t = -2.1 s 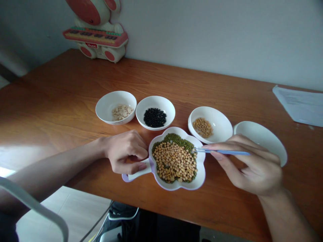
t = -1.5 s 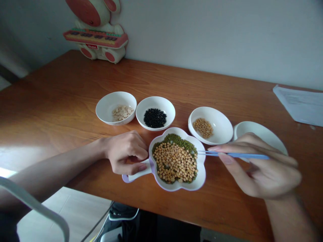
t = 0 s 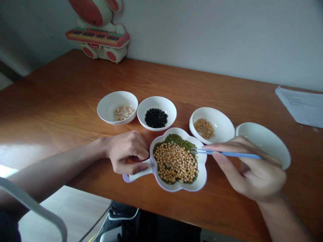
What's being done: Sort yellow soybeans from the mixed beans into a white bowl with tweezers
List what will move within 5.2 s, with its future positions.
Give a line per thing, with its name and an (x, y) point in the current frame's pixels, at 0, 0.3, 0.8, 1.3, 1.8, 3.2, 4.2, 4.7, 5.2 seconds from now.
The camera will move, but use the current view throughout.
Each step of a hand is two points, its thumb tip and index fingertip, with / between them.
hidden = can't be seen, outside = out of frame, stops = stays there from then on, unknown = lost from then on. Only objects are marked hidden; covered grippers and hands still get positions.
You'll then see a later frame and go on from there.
blue tweezers: (226, 153) (210, 152) (206, 153) (205, 154) (208, 153) (207, 152) (209, 152) (246, 144) (203, 151)
right hand: (214, 152)/(210, 146) (203, 154)/(198, 151) (201, 153)/(194, 152) (198, 153)/(193, 151) (202, 154)/(197, 151) (205, 150)/(198, 148) (206, 152)/(198, 149) (226, 142)/(223, 132) (200, 151)/(194, 149)

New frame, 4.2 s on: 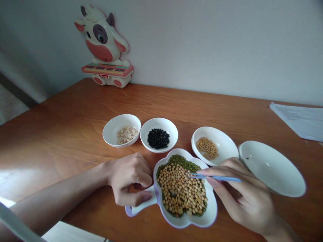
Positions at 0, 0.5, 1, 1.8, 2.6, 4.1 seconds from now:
blue tweezers: (215, 177) (251, 168) (209, 177) (210, 178) (236, 169) (204, 178)
right hand: (212, 177)/(203, 174) (231, 166)/(226, 156) (205, 176)/(199, 174) (207, 176)/(200, 175) (227, 168)/(221, 161) (199, 176)/(192, 175)

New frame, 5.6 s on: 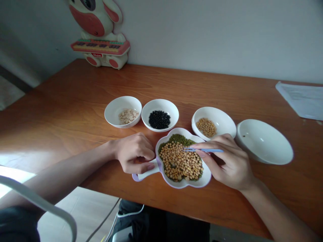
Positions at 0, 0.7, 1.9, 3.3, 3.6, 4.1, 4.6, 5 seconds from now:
blue tweezers: (204, 150) (229, 147) (199, 149) (213, 147) (250, 133) (206, 146) (201, 146) (224, 142)
right hand: (199, 150)/(192, 148) (217, 144)/(211, 138) (195, 148)/(189, 145) (207, 145)/(201, 139) (235, 134)/(236, 120) (201, 145)/(196, 142) (197, 146)/(191, 142) (213, 141)/(208, 132)

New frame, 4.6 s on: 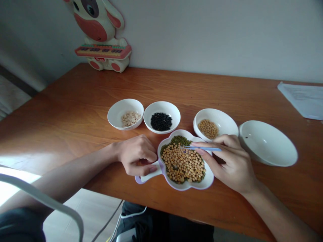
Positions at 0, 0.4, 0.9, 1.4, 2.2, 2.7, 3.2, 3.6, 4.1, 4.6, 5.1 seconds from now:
blue tweezers: (203, 148) (226, 144) (203, 149) (203, 149) (202, 149) (201, 149) (201, 149) (201, 149) (258, 133) (245, 167) (217, 162)
right hand: (200, 148)/(193, 144) (215, 143)/(211, 134) (200, 148)/(193, 144) (199, 148)/(193, 145) (199, 148)/(189, 143) (198, 148)/(189, 145) (197, 148)/(191, 146) (198, 148)/(191, 146) (242, 133)/(242, 122) (231, 163)/(232, 153) (209, 163)/(208, 152)

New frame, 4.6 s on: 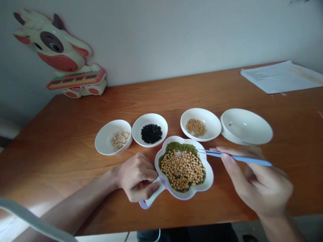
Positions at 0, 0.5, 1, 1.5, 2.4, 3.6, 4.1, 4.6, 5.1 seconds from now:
blue tweezers: (233, 157) (211, 159) (206, 158) (232, 141) (211, 157) (202, 159) (201, 158) (220, 150) (198, 159)
right hand: (222, 156)/(218, 148) (205, 161)/(200, 152) (202, 159)/(196, 150) (222, 145)/(222, 133) (206, 156)/(202, 153) (200, 159)/(195, 155) (199, 159)/(192, 154) (214, 152)/(212, 143) (195, 159)/(189, 154)

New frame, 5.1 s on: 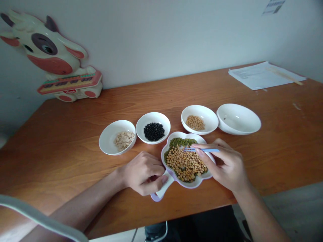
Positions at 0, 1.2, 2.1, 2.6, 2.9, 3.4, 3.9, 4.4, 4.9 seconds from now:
blue tweezers: (202, 150) (231, 135) (202, 149) (217, 145) (233, 137) (210, 148) (205, 148) stops
right hand: (199, 151)/(194, 147) (222, 139)/(224, 128) (199, 152)/(194, 146) (211, 146)/(206, 139) (223, 139)/(223, 130) (205, 150)/(202, 146) (203, 150)/(197, 146) stops

